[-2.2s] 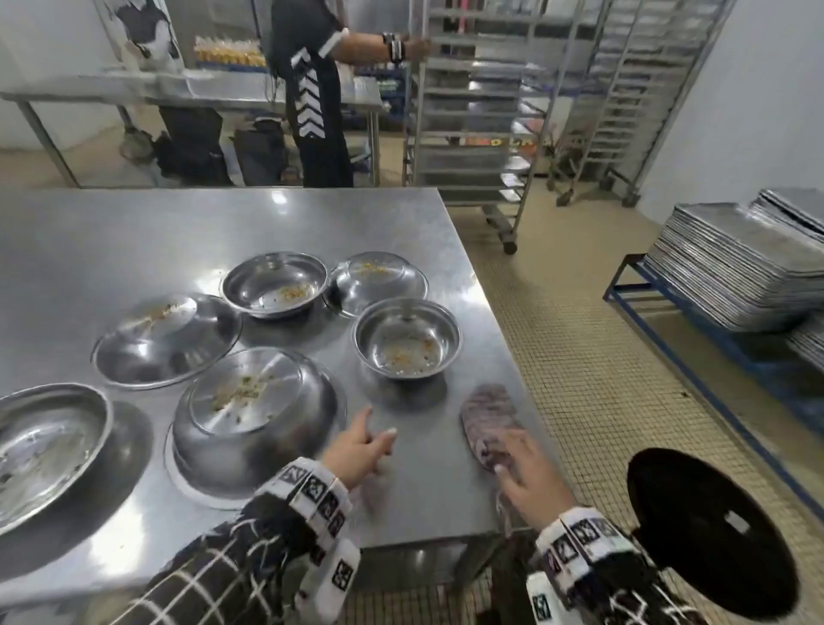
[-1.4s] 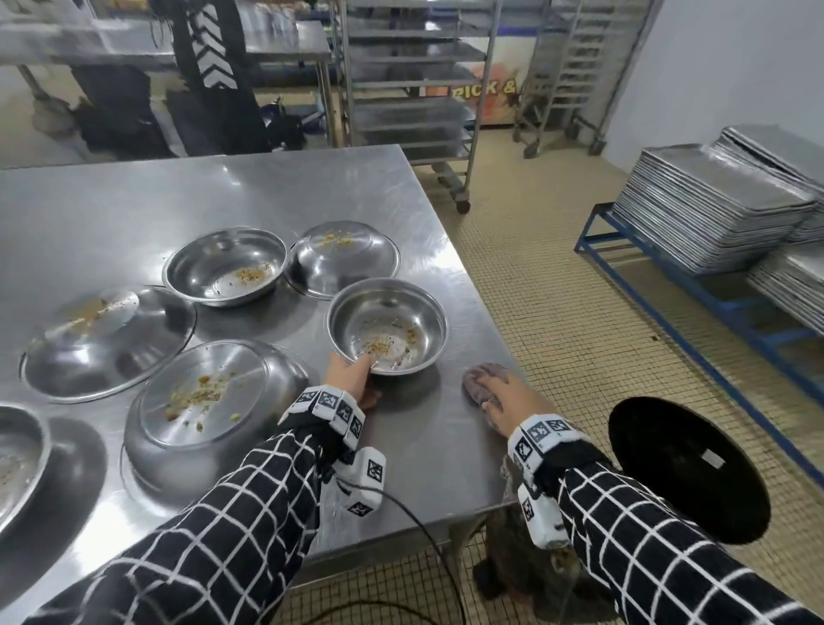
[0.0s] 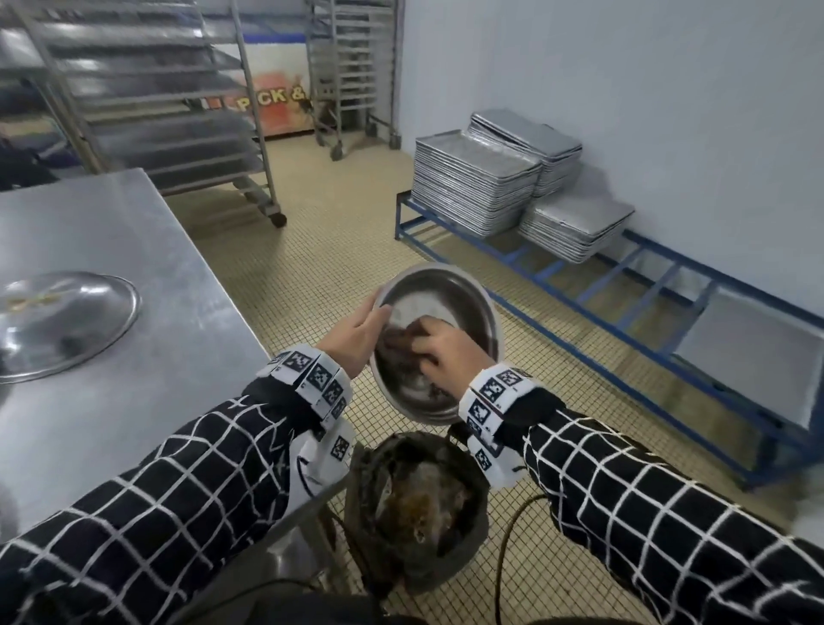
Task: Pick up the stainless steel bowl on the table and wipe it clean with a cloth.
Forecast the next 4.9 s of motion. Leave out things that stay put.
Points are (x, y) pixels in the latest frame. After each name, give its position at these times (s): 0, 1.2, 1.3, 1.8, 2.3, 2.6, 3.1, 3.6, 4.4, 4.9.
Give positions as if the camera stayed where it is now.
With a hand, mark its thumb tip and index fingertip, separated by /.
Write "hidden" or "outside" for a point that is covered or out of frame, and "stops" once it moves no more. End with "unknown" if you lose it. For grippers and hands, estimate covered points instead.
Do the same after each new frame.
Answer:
small stainless steel bowl: (435, 341) (461, 253) (460, 249) (455, 253) (452, 246) (444, 265) (448, 251) (434, 226) (423, 233) (424, 273)
grayish-purple cloth: (403, 345) (453, 304) (458, 296) (450, 272) (439, 306) (462, 244) (421, 294) (434, 270) (424, 269) (482, 254)
left hand: (388, 298)/(395, 282) (420, 250)/(438, 212) (418, 246)/(437, 208) (417, 233)/(430, 205) (414, 232)/(428, 205) (418, 235)/(426, 216) (412, 221)/(422, 202) (396, 203)/(396, 185) (387, 199)/(391, 187) (386, 237)/(397, 243)
right hand: (420, 358)/(407, 351) (466, 319)/(454, 305) (470, 302)/(462, 286) (457, 287)/(452, 269) (452, 308)/(439, 301) (474, 256)/(472, 234) (434, 310)/(417, 296) (443, 277)/(440, 259) (410, 291)/(417, 275) (465, 265)/(482, 256)

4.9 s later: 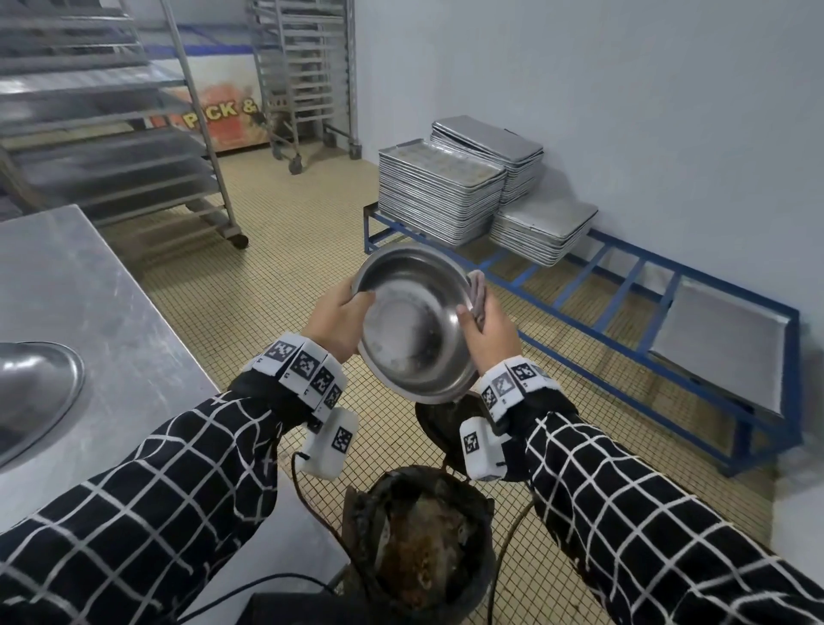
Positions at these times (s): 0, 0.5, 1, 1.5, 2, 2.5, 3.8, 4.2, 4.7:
small stainless steel bowl: (416, 322) (411, 301) (386, 332) (401, 339) (400, 344) (402, 368) (384, 332) (384, 329) (399, 368)
grayish-purple cloth: (476, 294) (486, 318) (422, 343) (399, 366) (428, 339) (470, 329) (393, 362) (413, 346) (458, 324)
left hand: (372, 287)/(385, 292) (380, 315)/(353, 275) (351, 307)/(350, 286) (363, 305)/(365, 284) (359, 301)/(369, 289) (355, 324)/(362, 317) (333, 309)/(342, 279) (332, 306)/(347, 276) (344, 335)/(360, 331)
right hand: (459, 307)/(475, 292) (470, 325)/(472, 326) (405, 364)/(406, 350) (394, 400)/(388, 378) (421, 378)/(431, 340) (458, 345)/(463, 322) (375, 401)/(370, 401) (397, 381)/(392, 361) (443, 332)/(450, 308)

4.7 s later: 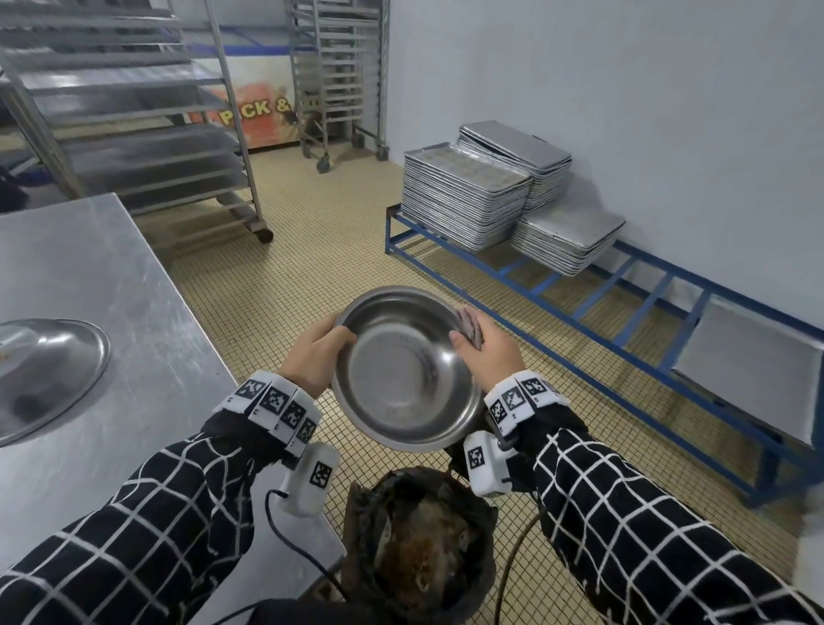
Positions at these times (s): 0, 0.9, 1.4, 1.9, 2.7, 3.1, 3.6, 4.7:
small stainless steel bowl: (407, 367) (371, 342) (371, 345) (383, 365) (394, 358) (396, 366) (391, 359) (391, 322)
grayish-purple cloth: (469, 327) (435, 342) (383, 378) (428, 336) (462, 327) (463, 328) (467, 333) (477, 320)
left hand: (354, 331)/(370, 328) (328, 327)/(327, 297) (326, 310)/(336, 290) (337, 320)/(352, 308) (334, 315)/(353, 305) (353, 334)/(356, 324) (332, 321)/(353, 322) (325, 306)/(355, 320)
right hand: (453, 334)/(462, 311) (416, 358)/(412, 340) (375, 408)/(369, 403) (417, 377)/(418, 344) (447, 336)/(460, 308) (449, 339)/(455, 309) (452, 340)/(461, 309) (458, 326)/(478, 293)

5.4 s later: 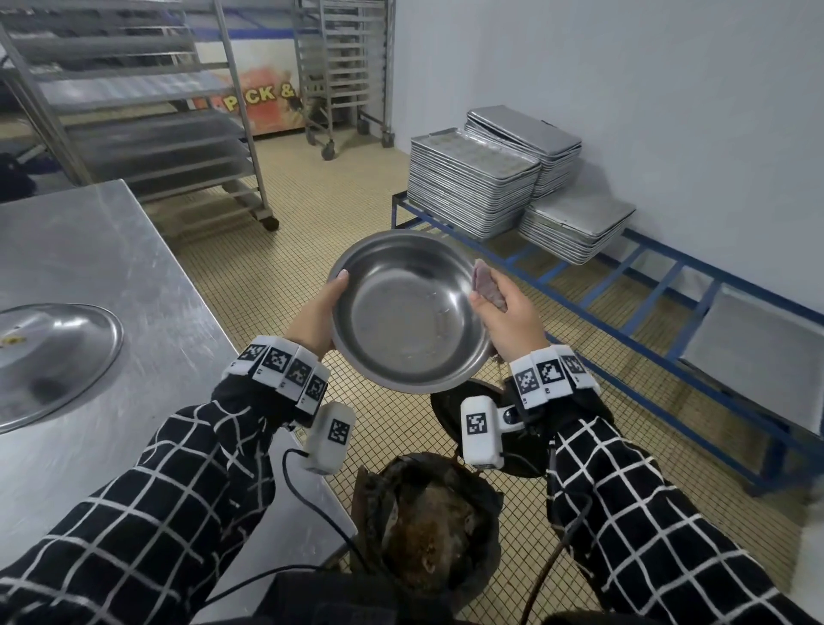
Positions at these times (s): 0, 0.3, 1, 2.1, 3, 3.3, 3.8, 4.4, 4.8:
small stainless steel bowl: (409, 311) (409, 301) (407, 341) (382, 326) (416, 298) (400, 286) (386, 302) (413, 340) (406, 321)
grayish-purple cloth: (487, 285) (492, 301) (490, 315) (463, 286) (418, 296) (400, 324) (417, 347) (478, 302) (473, 311)
left hand: (350, 273)/(374, 297) (343, 282)/(371, 297) (358, 303)/(369, 326) (320, 289)/(332, 308) (373, 304)/(371, 251) (346, 292)/(342, 246) (337, 306)/(314, 261) (370, 302)/(376, 316) (361, 293)/(372, 308)
right hand: (471, 292)/(476, 265) (475, 306)/(490, 283) (474, 319)/(475, 301) (449, 292)/(448, 285) (419, 313)/(416, 286) (391, 355)/(405, 363) (409, 360)/(410, 347) (463, 298)/(463, 299) (452, 334)/(465, 304)

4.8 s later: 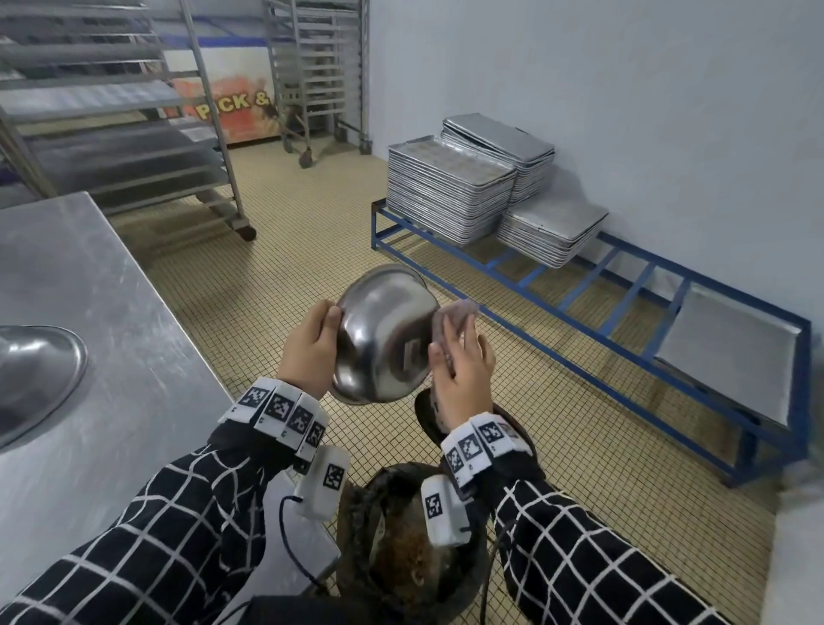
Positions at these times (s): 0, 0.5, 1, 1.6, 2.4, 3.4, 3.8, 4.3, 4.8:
small stainless steel bowl: (384, 335) (376, 323) (379, 332) (373, 328) (383, 360) (377, 361) (392, 376) (381, 397) (372, 383)
grayish-purple cloth: (452, 322) (428, 291) (403, 317) (426, 327) (429, 313) (434, 303) (470, 335) (408, 329) (393, 314)
left hand: (336, 308)/(349, 323) (325, 296)/(339, 312) (324, 302)/(340, 320) (316, 303)/(335, 317) (357, 315)/(367, 337) (356, 322)/(350, 340) (339, 337)/(341, 334) (361, 337)/(366, 355) (335, 320)/(344, 345)
right hand: (431, 346)/(443, 315) (405, 318)/(430, 277) (376, 358)/(398, 308) (400, 362)/(419, 314) (423, 323)/(426, 305) (427, 314)/(436, 290) (466, 331)/(455, 329) (413, 331)/(403, 321) (386, 346)/(382, 317)

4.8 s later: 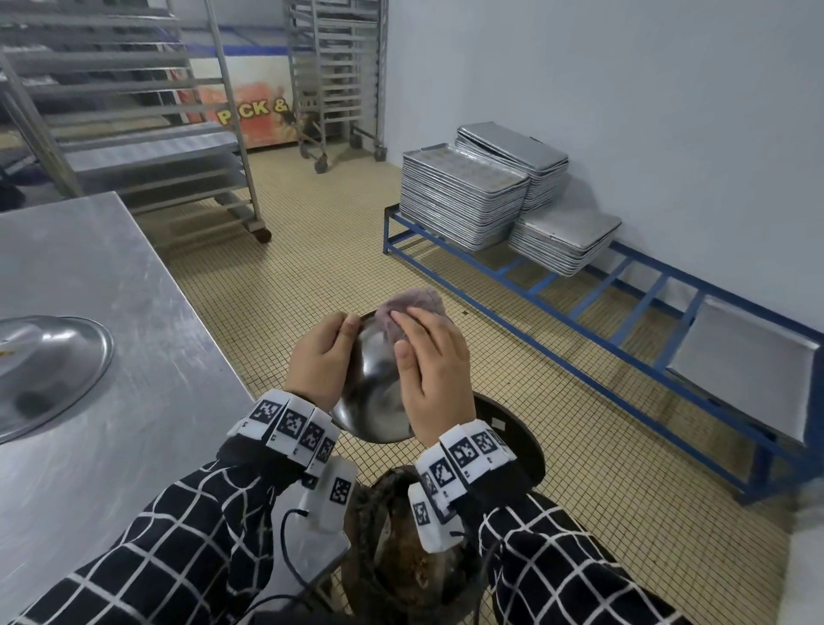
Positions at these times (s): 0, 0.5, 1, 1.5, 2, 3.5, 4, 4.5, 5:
small stainless steel bowl: (386, 378) (383, 362) (398, 368) (403, 400) (394, 384) (420, 377) (403, 394) (404, 366) (388, 367)
grayish-purple cloth: (409, 311) (423, 318) (468, 344) (441, 337) (416, 316) (482, 323) (429, 324) (462, 326) (425, 319)
left hand: (353, 316)/(360, 340) (352, 313)/(358, 340) (338, 307)/(356, 328) (389, 335)/(391, 352) (368, 322)/(375, 345) (367, 336)/(376, 324) (387, 332)/(389, 355) (357, 320)/(366, 344) (358, 324)/(367, 350)
right hand: (401, 341)/(398, 314) (401, 354)/(413, 309) (478, 343)/(461, 339) (435, 337)/(431, 342) (401, 358)/(400, 329) (473, 324)/(464, 325) (434, 330)/(431, 321) (454, 348)/(463, 315) (410, 351)/(419, 309)

